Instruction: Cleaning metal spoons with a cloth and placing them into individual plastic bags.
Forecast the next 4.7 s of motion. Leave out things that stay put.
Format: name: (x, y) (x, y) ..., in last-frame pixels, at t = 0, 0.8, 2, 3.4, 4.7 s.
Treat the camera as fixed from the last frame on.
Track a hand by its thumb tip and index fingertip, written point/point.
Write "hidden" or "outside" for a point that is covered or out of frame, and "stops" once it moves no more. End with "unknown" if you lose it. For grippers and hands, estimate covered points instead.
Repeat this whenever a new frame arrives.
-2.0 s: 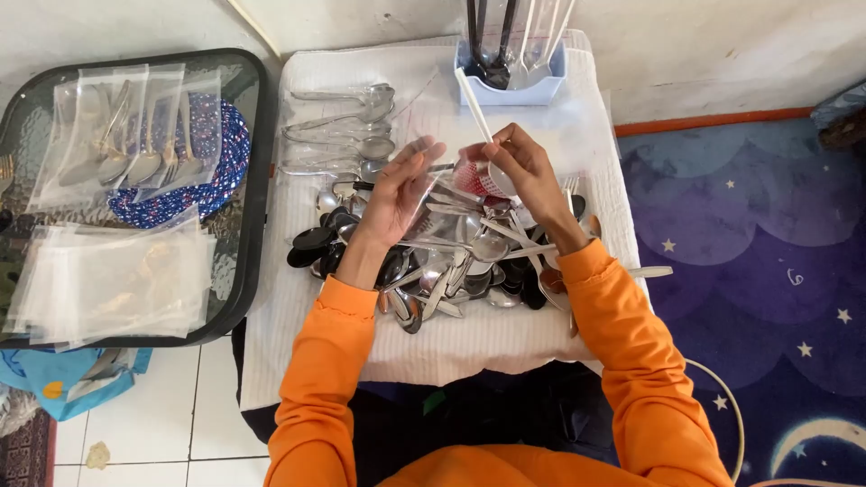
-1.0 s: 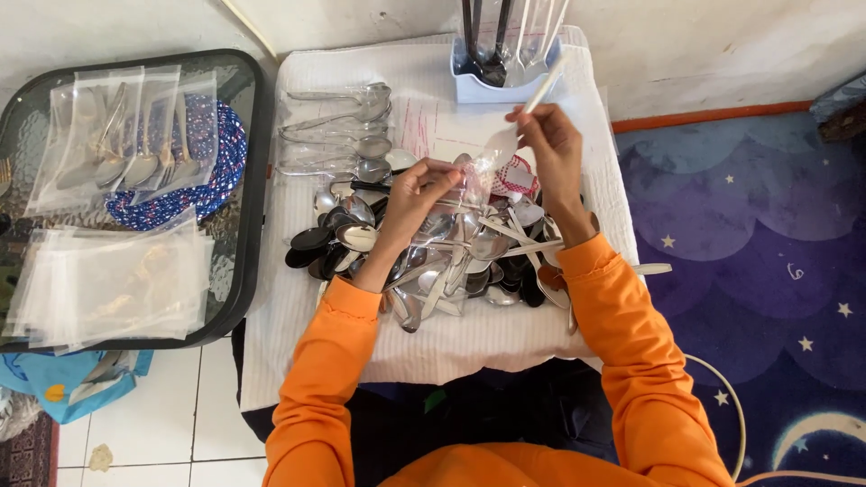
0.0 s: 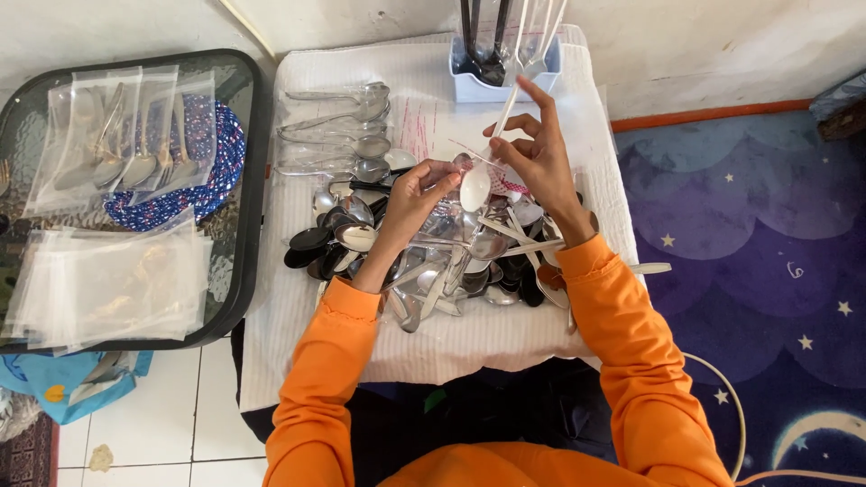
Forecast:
white plastic spoon: (494, 141) (477, 166) (474, 154) (473, 147) (462, 142)
clear plastic bag: (463, 196) (477, 161) (480, 149) (480, 145) (505, 133)
left hand: (457, 182)/(459, 173) (450, 175)/(453, 161) (437, 166)/(436, 153) (434, 161)/(431, 145) (440, 188)/(440, 177)
right hand: (493, 148)/(522, 79) (511, 132)/(510, 115) (490, 152)/(496, 167) (541, 107)/(536, 93) (524, 135)/(524, 128)

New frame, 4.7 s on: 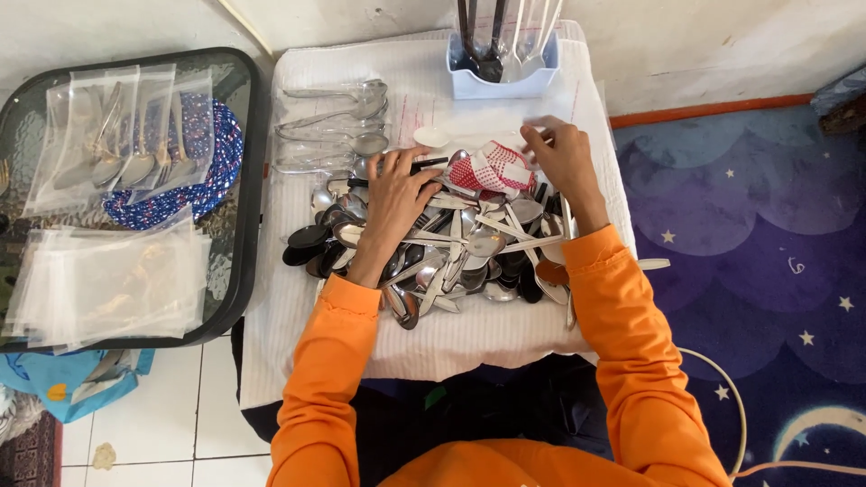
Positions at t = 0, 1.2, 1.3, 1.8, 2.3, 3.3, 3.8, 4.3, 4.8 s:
white plastic spoon: hidden (443, 166) (448, 164) (457, 152) (426, 139) (452, 156) stops
red and white checkered cloth: (491, 170) (491, 170) (491, 170) (491, 170) (478, 177) (479, 147) (478, 150) (474, 156) (474, 158)
left hand: (439, 185)/(439, 174) (441, 169)/(425, 149) (447, 174)/(433, 150) (449, 170)/(459, 161) (420, 155)/(441, 146) (446, 177)/(452, 150) (448, 179)/(454, 154) stops
right hand: (523, 131)/(523, 124) (475, 169)/(472, 161) (493, 148)/(484, 132) (481, 150)/(493, 98) (475, 193)/(482, 167) (470, 161)/(463, 134) (480, 158)/(458, 144) (467, 166)/(448, 153) (464, 170)/(449, 155)

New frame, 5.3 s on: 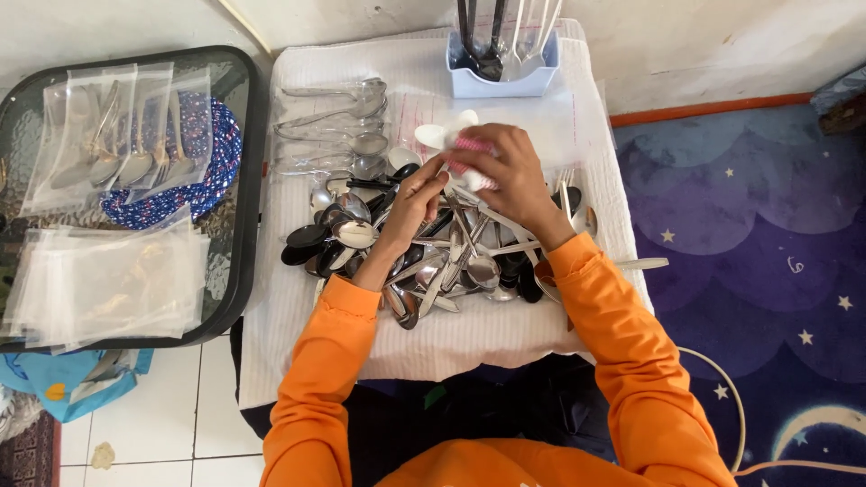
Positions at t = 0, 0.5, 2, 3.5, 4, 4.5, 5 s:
red and white checkered cloth: (471, 160) (481, 150) (489, 140) (478, 154) (479, 144) (487, 137) (459, 177)
left hand: (442, 176)/(447, 151) (444, 175)/(453, 149) (453, 178)/(454, 147) (454, 179)/(455, 150) (456, 178)/(457, 150) (456, 181)/(458, 152) (429, 161)/(439, 140)
right hand: (461, 171)/(449, 154) (470, 163)/(464, 141) (488, 139)/(475, 122) (473, 158)/(465, 142) (480, 145)/(467, 132) (484, 144)/(477, 126) (450, 183)/(441, 164)

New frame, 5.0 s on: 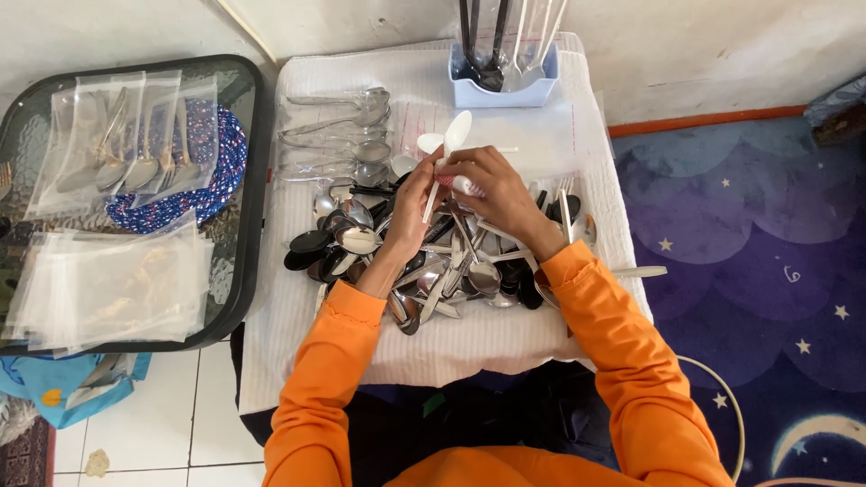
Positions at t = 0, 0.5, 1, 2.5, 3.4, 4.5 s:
white plastic spoon: (444, 162) (445, 160) (435, 153) (453, 167) (466, 175) (456, 170)
red and white checkered cloth: (460, 184) (459, 179) (447, 214) (469, 180) (507, 141) (502, 146)
left hand: (431, 168)/(441, 147) (423, 166)/(443, 147) (417, 162)/(430, 139) (449, 185)/(453, 157) (459, 189)/(466, 160) (453, 183)/(456, 153)
right hand: (451, 189)/(442, 171) (453, 180)/(442, 165) (438, 219)/(422, 207) (480, 168)/(449, 156) (502, 136)/(491, 116) (489, 140)/(485, 119)

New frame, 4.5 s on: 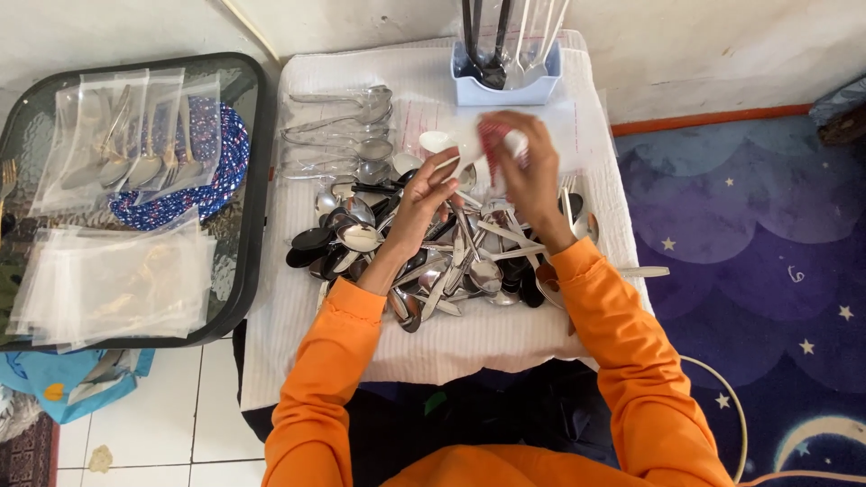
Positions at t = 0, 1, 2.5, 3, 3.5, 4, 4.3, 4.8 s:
red and white checkered cloth: (503, 143) (473, 165) (505, 137) (489, 145) (505, 140) (516, 149) (481, 153) (479, 160)
left hand: (454, 180)/(458, 150) (453, 178)/(451, 143) (456, 179)/(459, 147) (455, 177)/(461, 150) (459, 183)/(467, 156) (452, 177)/(437, 137) (460, 180)/(449, 143) (466, 188)/(458, 152)
right hand: (491, 138)/(487, 116) (464, 165)/(458, 144) (496, 132)/(495, 111) (478, 146)/(473, 127) (494, 132)/(489, 112) (511, 125)/(510, 109) (472, 155)/(476, 134) (470, 163)/(474, 146)

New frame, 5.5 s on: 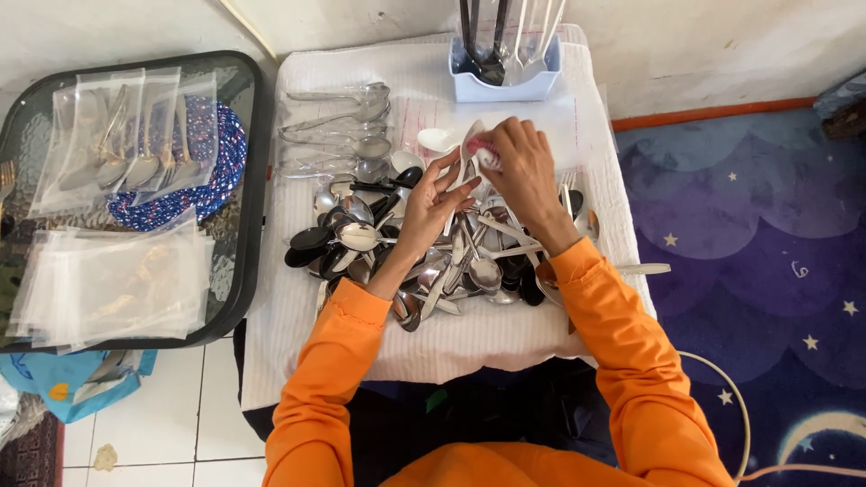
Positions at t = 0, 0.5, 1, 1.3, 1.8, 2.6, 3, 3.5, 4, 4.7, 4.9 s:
white plastic spoon: (461, 172) (459, 174) (461, 174) (459, 175) (461, 175) (463, 175) (463, 175) (464, 173) (446, 165) (428, 151) (406, 140)
red and white checkered cloth: (483, 153) (479, 160) (481, 153) (479, 160) (483, 153) (486, 153) (485, 149) (491, 146) (467, 174) (447, 202) (455, 207)
left hand: (469, 186)/(461, 151) (467, 188)/(460, 154) (468, 189)/(462, 152) (467, 190)/(459, 154) (467, 189)/(461, 153) (468, 189)/(463, 153) (468, 189)/(463, 152) (468, 187)/(464, 152) (438, 165)/(444, 140) (423, 159)/(422, 132) (405, 150)/(393, 124)
right hand: (481, 157)/(481, 141) (473, 161)/(474, 147) (478, 154)/(479, 139) (474, 163)/(475, 147) (477, 153)/(478, 139) (477, 154)/(479, 138) (480, 151)/(483, 138) (482, 147)/(485, 132) (454, 180)/(452, 161) (438, 213)/(433, 192) (439, 209)/(437, 190)

